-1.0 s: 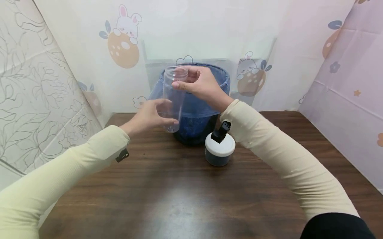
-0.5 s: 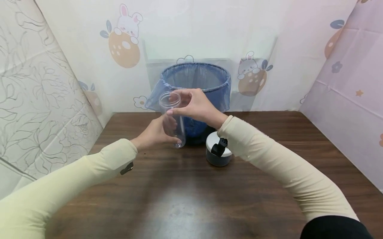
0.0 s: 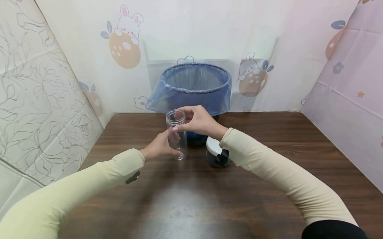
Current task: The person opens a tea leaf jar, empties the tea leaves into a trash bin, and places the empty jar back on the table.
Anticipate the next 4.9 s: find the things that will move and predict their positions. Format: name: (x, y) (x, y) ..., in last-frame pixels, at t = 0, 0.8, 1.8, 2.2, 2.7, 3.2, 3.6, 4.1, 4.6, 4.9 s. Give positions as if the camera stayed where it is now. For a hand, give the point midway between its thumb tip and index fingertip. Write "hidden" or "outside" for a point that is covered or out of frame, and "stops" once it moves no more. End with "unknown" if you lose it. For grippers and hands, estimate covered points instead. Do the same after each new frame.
tall clear plastic bottle: (177, 135) (177, 142) stops
left hand: (186, 146) (186, 152) (185, 157) (176, 163) (196, 177) (216, 159) (224, 153) (225, 153) (223, 155) (223, 157)
right hand: (179, 120) (181, 131) (182, 130) (199, 131) (220, 135) (219, 144) (219, 144) (220, 142) (221, 144) (220, 151)

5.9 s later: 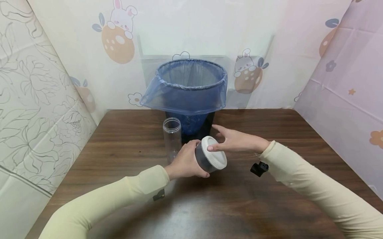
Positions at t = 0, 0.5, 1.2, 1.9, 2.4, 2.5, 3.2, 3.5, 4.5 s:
wide clear tea leaf jar: (206, 157) (203, 157) (203, 158) (202, 163) stops
white round jar lid: (214, 152) (212, 152) (211, 154) (209, 159) (209, 159) (209, 159) (210, 162) (210, 163) (220, 155)
left hand: (211, 158) (209, 158) (208, 160) (207, 165) (205, 165) (205, 165) (206, 168) stops
right hand: (217, 135) (213, 148) (214, 144) (212, 160) (211, 144) (212, 144) (213, 165) (214, 166) (223, 158)

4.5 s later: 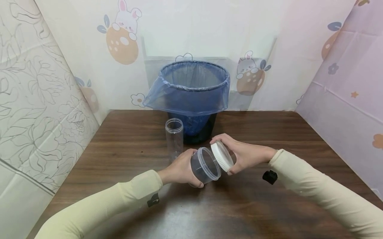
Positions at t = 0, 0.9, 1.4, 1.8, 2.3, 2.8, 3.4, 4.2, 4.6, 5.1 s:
wide clear tea leaf jar: (205, 165) (201, 168) (201, 170) (200, 170) (200, 171) (199, 171) (196, 167) (196, 153) (194, 140) (190, 115)
white round jar lid: (223, 156) (238, 147) (237, 146) (239, 147) (239, 147) (239, 147) (239, 147) (242, 147) stops
left hand: (207, 169) (203, 172) (202, 175) (202, 176) (201, 176) (200, 176) (198, 172) (197, 158) (195, 144) (197, 122)
right hand: (226, 159) (240, 148) (240, 146) (241, 147) (241, 146) (241, 147) (238, 143) (236, 110) (245, 88) (245, 70)

